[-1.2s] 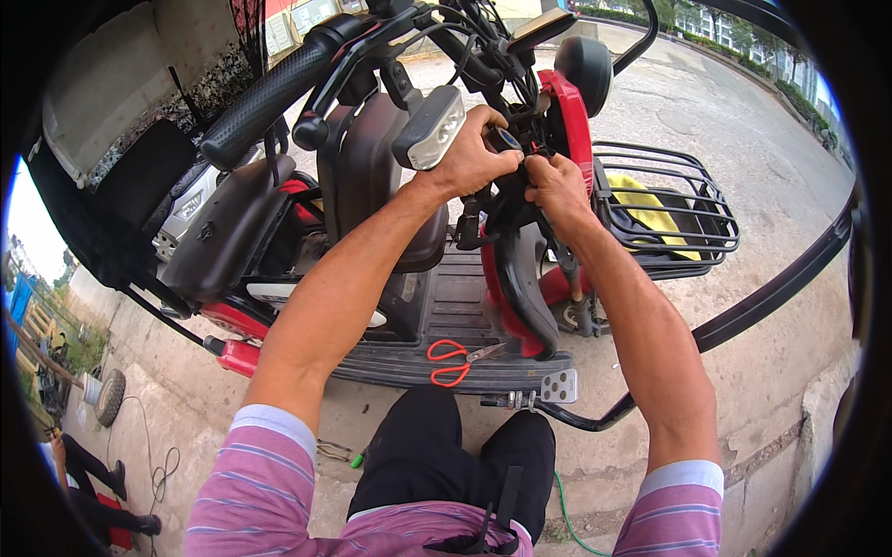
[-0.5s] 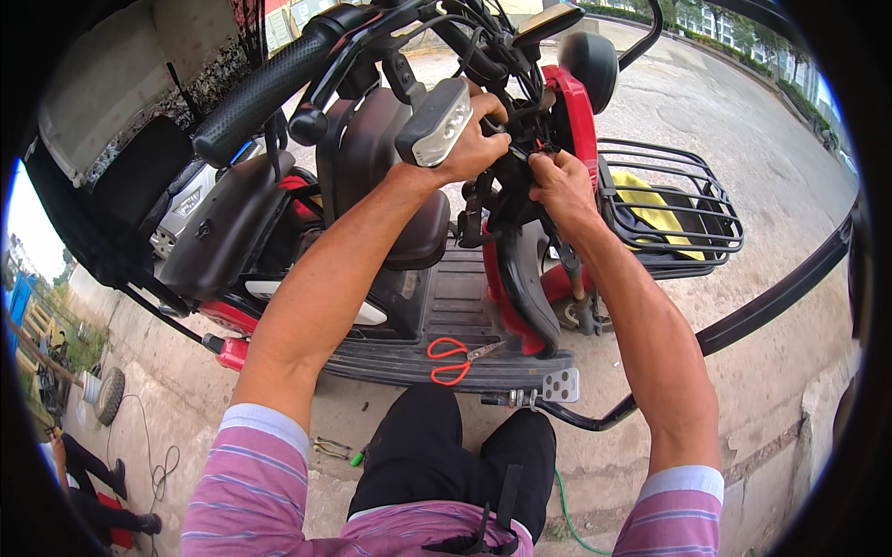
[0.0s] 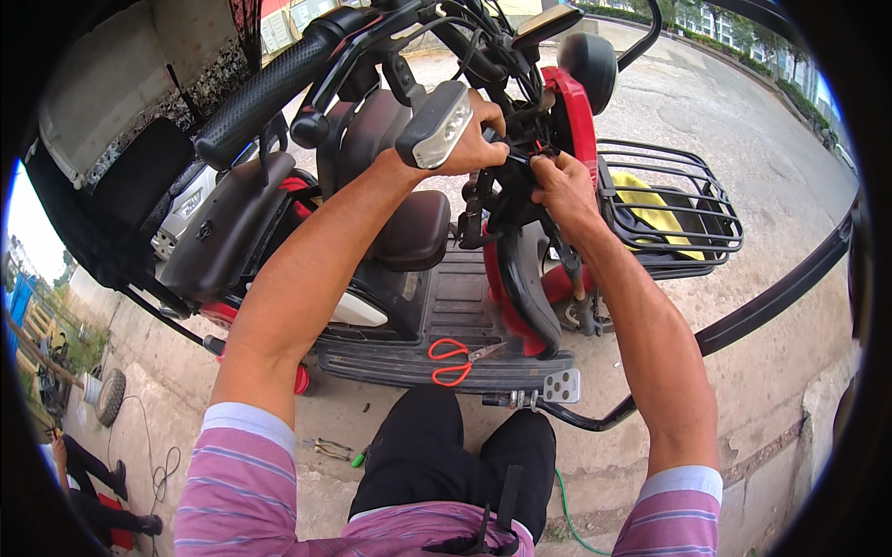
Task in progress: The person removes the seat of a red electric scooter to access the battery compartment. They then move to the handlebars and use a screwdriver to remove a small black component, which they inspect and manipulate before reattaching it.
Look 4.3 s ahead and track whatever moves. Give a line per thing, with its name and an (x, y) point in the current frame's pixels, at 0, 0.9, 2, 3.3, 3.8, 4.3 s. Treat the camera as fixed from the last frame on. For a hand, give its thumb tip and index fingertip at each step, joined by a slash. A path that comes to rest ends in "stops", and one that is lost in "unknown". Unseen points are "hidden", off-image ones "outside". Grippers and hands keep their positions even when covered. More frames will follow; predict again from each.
black electrical tape roll: (491, 134) hidden (561, 211) hidden (492, 370) (492, 370)
scooter wire bundle with connector: (524, 159) (526, 158) (543, 193) (528, 180) (530, 173) (529, 164)
left hand: (498, 150)/(492, 132) (489, 158)/(478, 138) (541, 191)/(546, 202) (528, 180)/(523, 190) (524, 168)/(518, 179) (524, 173)/(519, 184)
right hand: (535, 160)/(533, 171) (537, 161)/(547, 179) (561, 189)/(545, 207) (511, 359)/(525, 344) (541, 183)/(546, 183) (534, 146)/(523, 141)

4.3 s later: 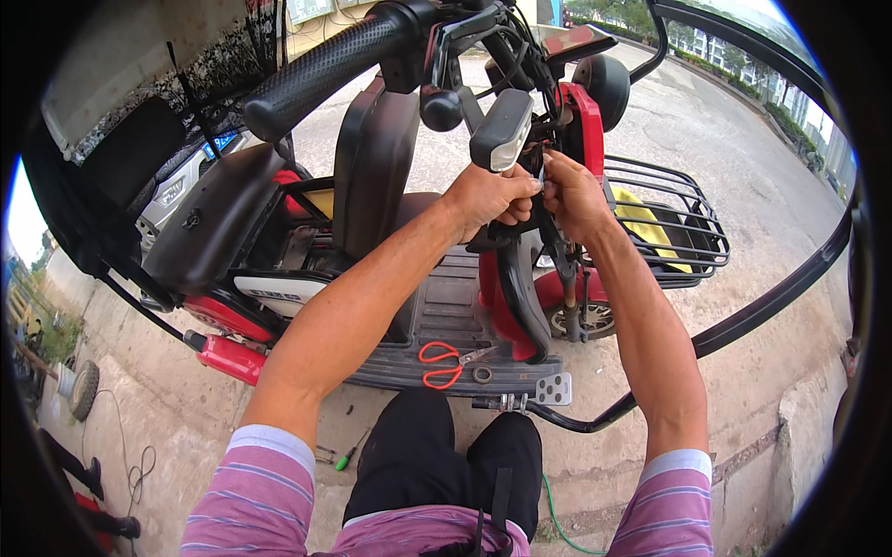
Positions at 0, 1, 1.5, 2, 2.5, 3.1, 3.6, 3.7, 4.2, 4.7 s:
left hand: (538, 184)/(531, 193) (509, 137)/(518, 154) (546, 178)/(546, 175) (546, 178)/(545, 182) (545, 169)/(542, 171) (542, 172)/(541, 177) (544, 172)/(542, 176) (545, 171)/(543, 177) (543, 171)/(541, 179) (540, 176)/(535, 178)
right hand: (545, 158)/(535, 152) (550, 174)/(549, 185) (550, 176)/(548, 179) (553, 187)/(547, 184) (548, 190)/(541, 185) (552, 177)/(545, 177) (565, 178)/(544, 178) (565, 176)/(543, 176) (559, 174)/(552, 182) (558, 173)/(558, 175)

